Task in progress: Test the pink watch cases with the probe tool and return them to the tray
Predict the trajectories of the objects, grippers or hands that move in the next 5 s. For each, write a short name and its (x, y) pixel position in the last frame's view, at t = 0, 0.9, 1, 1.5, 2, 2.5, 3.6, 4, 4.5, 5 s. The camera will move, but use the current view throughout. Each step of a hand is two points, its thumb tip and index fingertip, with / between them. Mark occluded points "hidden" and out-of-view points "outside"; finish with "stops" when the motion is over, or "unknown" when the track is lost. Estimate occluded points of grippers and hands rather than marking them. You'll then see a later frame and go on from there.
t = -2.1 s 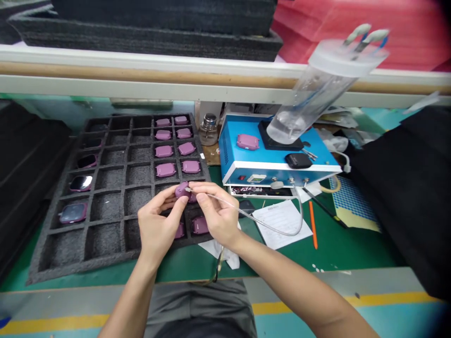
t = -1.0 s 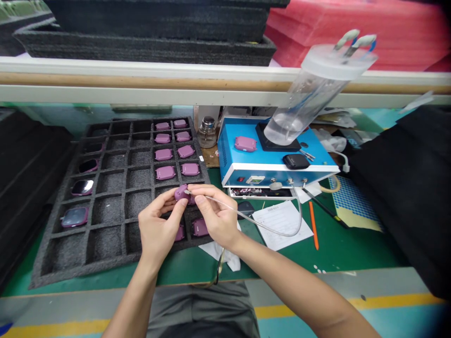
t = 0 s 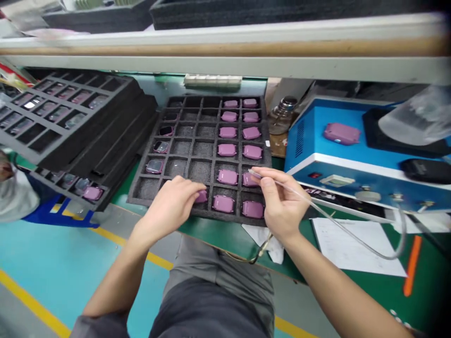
pink watch case: (154, 166) (203, 162) (232, 168) (244, 170) (243, 170) (243, 170) (244, 165) stops
left hand: (197, 191)/(207, 188) (204, 164)/(199, 152) (236, 174)/(229, 161) (251, 176)/(244, 165) (251, 177)/(245, 165) (251, 177)/(246, 164) (253, 172)/(243, 159) stops
right hand: (265, 178)/(260, 176) (265, 178)/(258, 175) (266, 178)/(259, 175) (263, 176)/(257, 173) (263, 176)/(256, 174) (262, 177)/(255, 173) (262, 172)/(256, 168) stops

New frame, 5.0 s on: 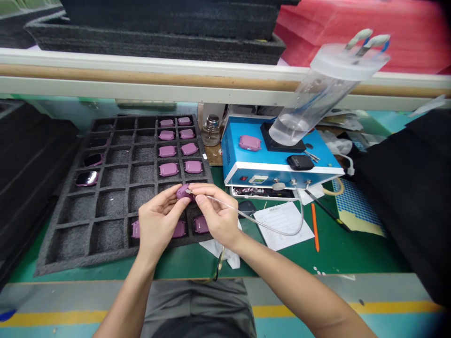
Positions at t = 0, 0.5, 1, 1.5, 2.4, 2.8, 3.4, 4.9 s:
pink watch case: (183, 192) (184, 193) (184, 193) (183, 193) (141, 198) stops
pink watch case: (87, 177) (87, 177) (87, 177) (87, 177) (87, 177) (91, 178) (187, 195) (188, 193)
left hand: (193, 197)/(184, 185) (193, 197)/(185, 185) (193, 197)/(184, 185) (192, 198)/(184, 185) (126, 198)/(137, 188) (92, 182)/(93, 178) (183, 197)/(185, 188) (185, 197)/(185, 186)
right hand: (199, 196)/(192, 195) (198, 197)/(192, 196) (199, 197)/(191, 195) (199, 197)/(192, 195) (200, 205)/(194, 204) (205, 200)/(197, 198) (206, 197)/(198, 193) (204, 194)/(196, 193)

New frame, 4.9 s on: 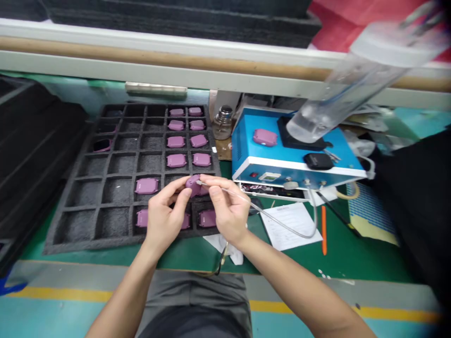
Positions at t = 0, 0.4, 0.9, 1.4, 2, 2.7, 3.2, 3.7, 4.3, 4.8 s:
pink watch case: (195, 185) (195, 183) (194, 183) (194, 183) (195, 184) (194, 183) (194, 186) (150, 161) stops
pink watch case: (101, 146) (101, 146) (101, 146) (101, 146) (101, 146) (101, 146) (101, 146) (130, 157) (172, 174) (197, 185)
left hand: (193, 189)/(193, 178) (192, 187)/(191, 175) (192, 187)/(192, 176) (192, 187)/(191, 177) (193, 187)/(192, 177) (193, 187)/(192, 177) (188, 188)/(189, 175) (121, 147)/(126, 142) (159, 169)/(163, 163) (191, 187)/(192, 177)

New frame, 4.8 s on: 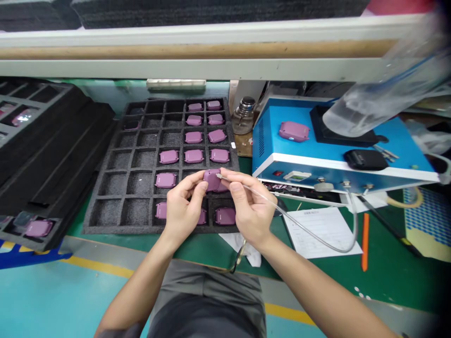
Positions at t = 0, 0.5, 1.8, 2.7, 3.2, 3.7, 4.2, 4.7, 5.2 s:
pink watch case: (214, 180) (212, 181) (213, 177) (214, 177) (213, 177) (213, 176) (167, 139) (169, 135) (169, 135)
pink watch case: (131, 124) (131, 124) (131, 124) (131, 124) (131, 124) (131, 124) (131, 124) (132, 126) (195, 174)
left hand: (207, 183)/(208, 172) (207, 183)/(209, 173) (208, 181)/(207, 173) (209, 180)/(208, 172) (209, 180)/(208, 172) (208, 181)/(209, 173) (162, 130)/(171, 130) (136, 130)/(139, 126) (187, 164)/(190, 156)
right hand: (233, 184)/(226, 179) (232, 183)/(225, 179) (231, 180)/(224, 176) (231, 180)/(223, 176) (231, 179)/(224, 176) (230, 179)/(223, 176) (230, 188)/(223, 185) (227, 188)/(220, 186) (236, 184)/(228, 181)

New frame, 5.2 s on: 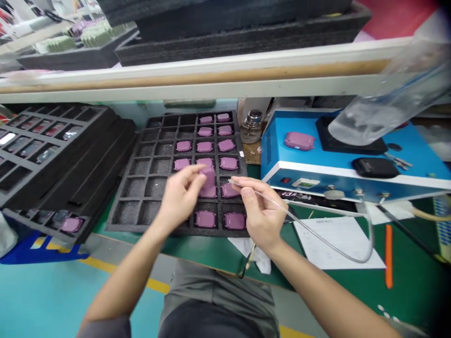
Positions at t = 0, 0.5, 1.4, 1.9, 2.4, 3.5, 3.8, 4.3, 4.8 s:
pink watch case: (206, 178) (222, 183) (219, 184) (222, 180) (225, 178) stops
left hand: (200, 170)/(202, 163) (223, 186)/(223, 176) (223, 187)/(224, 177) (224, 185)/(223, 175) stops

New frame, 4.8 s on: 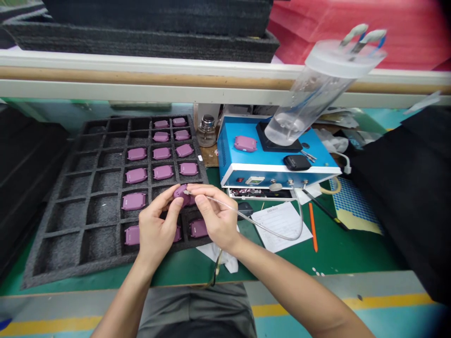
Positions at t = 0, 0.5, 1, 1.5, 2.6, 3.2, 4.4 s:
pink watch case: (181, 193) (137, 144) stops
pink watch case: (97, 129) (98, 131) (98, 133) (146, 177) (177, 197) stops
left hand: (183, 199)/(181, 186) (139, 138)/(146, 140) (104, 140)/(106, 138) (139, 172)/(143, 163) (182, 202)/(174, 191) (182, 202)/(174, 191) (183, 199)/(174, 187)

